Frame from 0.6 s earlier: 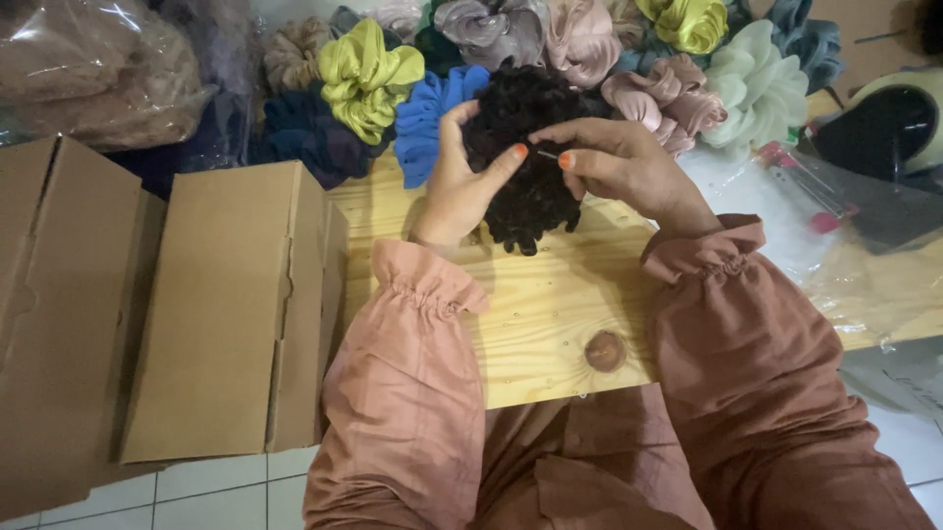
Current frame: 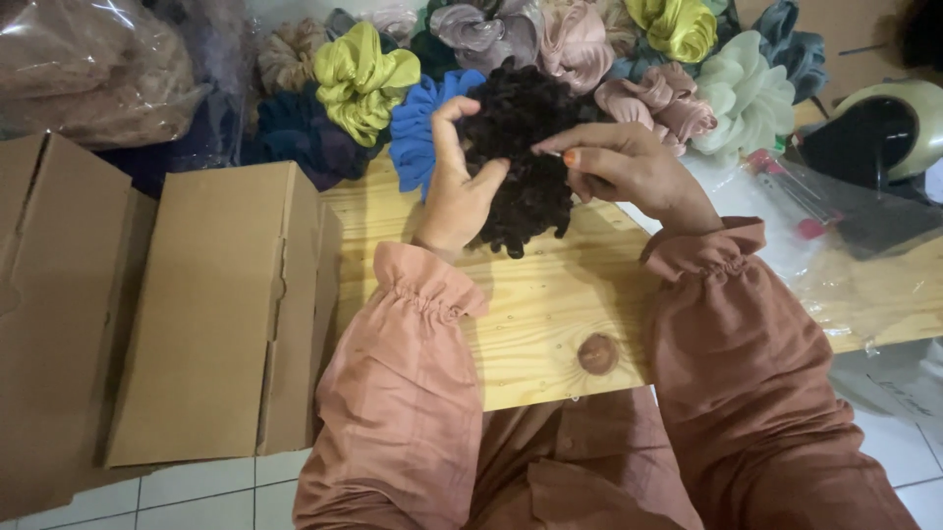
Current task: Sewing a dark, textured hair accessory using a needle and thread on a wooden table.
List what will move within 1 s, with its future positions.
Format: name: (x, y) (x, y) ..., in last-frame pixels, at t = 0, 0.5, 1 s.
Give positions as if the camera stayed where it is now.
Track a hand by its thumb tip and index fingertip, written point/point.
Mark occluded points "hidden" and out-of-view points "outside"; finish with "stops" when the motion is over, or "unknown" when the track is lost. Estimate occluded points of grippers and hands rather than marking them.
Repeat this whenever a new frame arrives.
sewing needle: (553, 155) (544, 177) (542, 186)
left hand: (499, 160)/(477, 109) (515, 157)/(512, 147) (522, 157)/(521, 127)
right hand: (568, 152)/(537, 150) (558, 178)/(531, 161) (556, 188)/(529, 173)

